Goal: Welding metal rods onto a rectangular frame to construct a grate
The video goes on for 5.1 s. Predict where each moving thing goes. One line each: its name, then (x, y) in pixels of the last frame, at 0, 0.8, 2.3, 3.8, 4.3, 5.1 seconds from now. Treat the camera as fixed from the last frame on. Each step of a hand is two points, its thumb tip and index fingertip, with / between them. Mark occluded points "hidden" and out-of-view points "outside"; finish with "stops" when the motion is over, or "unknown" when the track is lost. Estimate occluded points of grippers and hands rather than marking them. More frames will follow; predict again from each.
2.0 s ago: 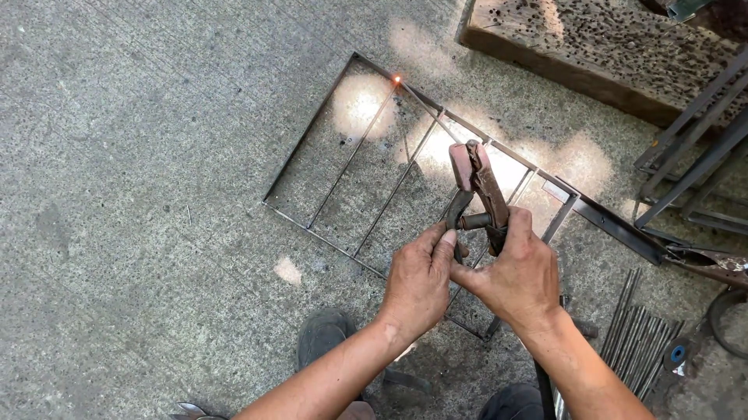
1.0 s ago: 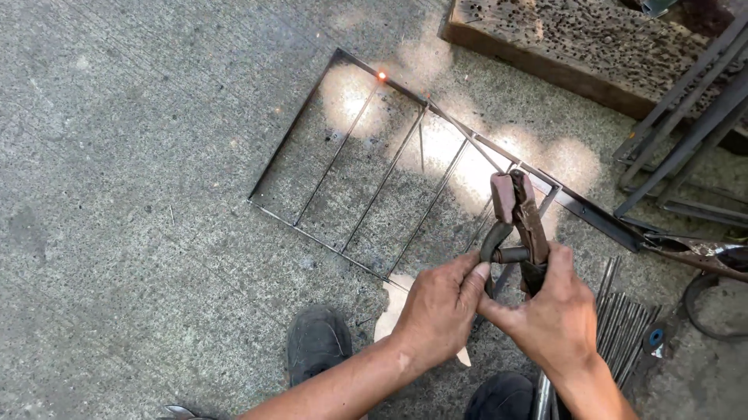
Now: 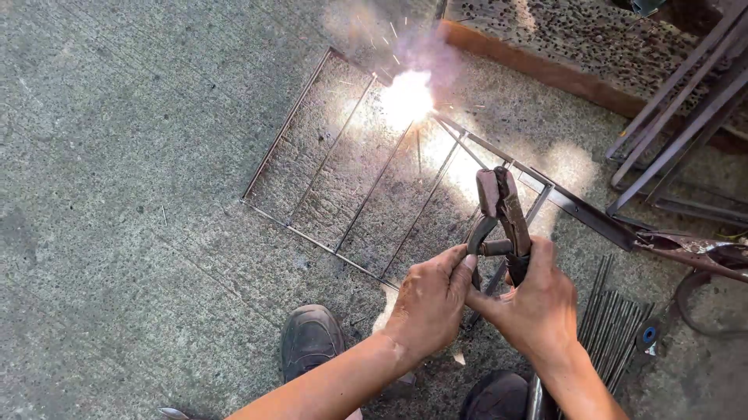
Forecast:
welding electrode holder with rod: (505, 217) (505, 220) (553, 255) (584, 273) (592, 293) (589, 295)
left hand: (467, 263)/(473, 255) (467, 264)/(476, 257) (514, 294)/(520, 286) (528, 318)/(531, 296) (534, 356)/(544, 326) (532, 355)/(540, 323)
right hand: (467, 285)/(523, 246) (465, 284)/(517, 247) (511, 305)/(566, 281) (531, 327)/(593, 303) (528, 347)/(599, 325) (529, 348)/(597, 327)

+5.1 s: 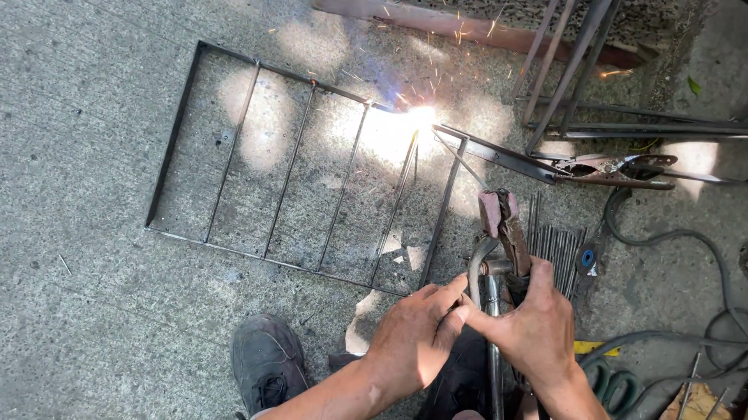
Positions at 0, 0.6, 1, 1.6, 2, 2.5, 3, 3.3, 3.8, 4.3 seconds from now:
welding electrode holder with rod: (507, 239) (504, 239) (389, 281) (310, 313) (306, 313) (305, 313) (308, 314) (309, 314) (314, 316) (371, 330)
left hand: (458, 316)/(465, 279) (456, 319)/(463, 282) (369, 344)/(366, 363) (301, 372)/(309, 372) (297, 371)/(306, 378) (293, 373)/(303, 372) (297, 375)/(307, 376) (298, 375)/(306, 378) (303, 378)/(313, 370) (355, 392)/(346, 418)
right hand: (464, 303)/(522, 266) (463, 302)/(522, 266) (394, 359)/(413, 284) (333, 375)/(339, 311) (330, 372)/(334, 308) (330, 374)/(338, 307) (336, 377)/(341, 309) (337, 381)/(341, 312) (342, 381)/(343, 312) (393, 390)/(403, 327)

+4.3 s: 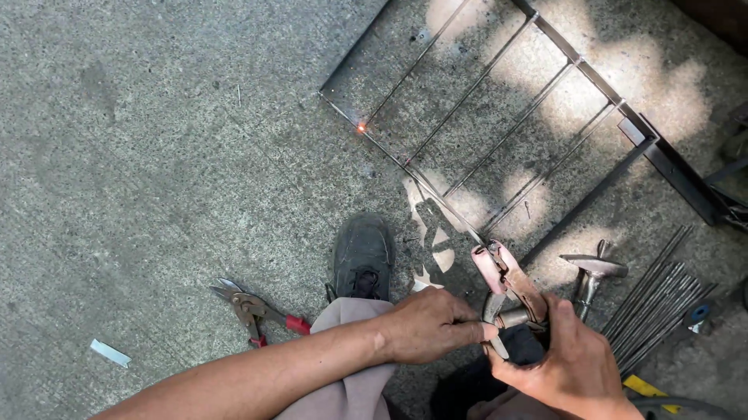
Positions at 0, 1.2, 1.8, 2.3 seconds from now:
welding electrode holder with rod: (512, 288) (505, 287) (555, 294) (564, 307)
left hand: (487, 334)/(456, 349) (481, 334)/(460, 345) (456, 313)/(450, 303) (210, 288)/(211, 287)
right hand: (497, 350)/(541, 302) (494, 353)/(533, 299) (529, 362)/(574, 301) (529, 363)/(588, 316)

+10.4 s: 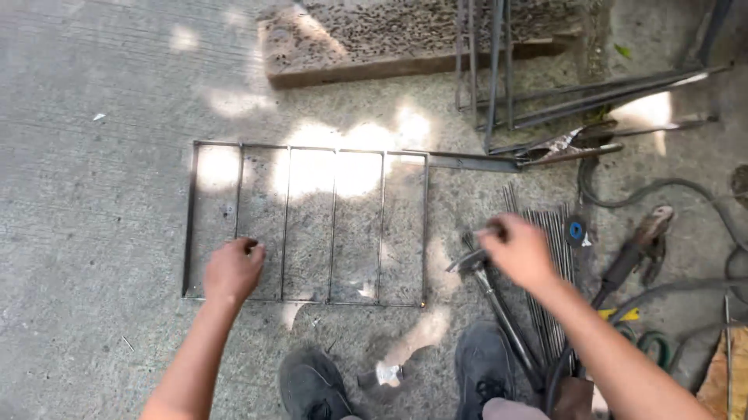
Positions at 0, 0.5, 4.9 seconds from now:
left hand: (265, 244)/(258, 242) (294, 238)/(239, 215) (230, 277)/(205, 244)
right hand: (491, 230)/(499, 221) (420, 240)/(428, 234) outside

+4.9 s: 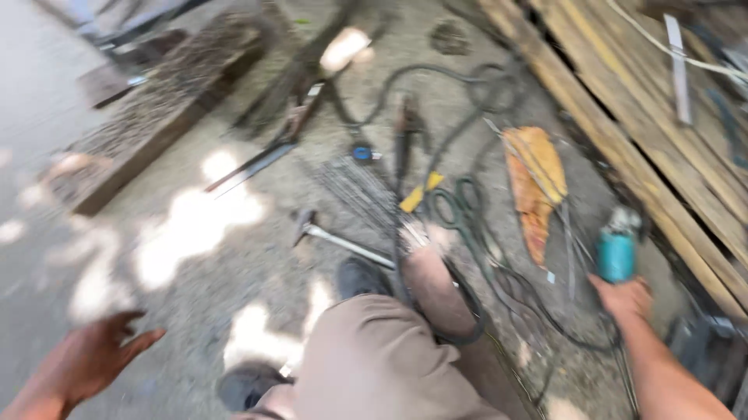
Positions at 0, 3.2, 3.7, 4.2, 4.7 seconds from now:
empty rectangular metal frame: hidden outside outside (220, 299) (247, 301)
right hand: (592, 277)/(639, 289) outside (40, 121)/(70, 137) (324, 223)/(334, 236) (336, 103)/(322, 85)

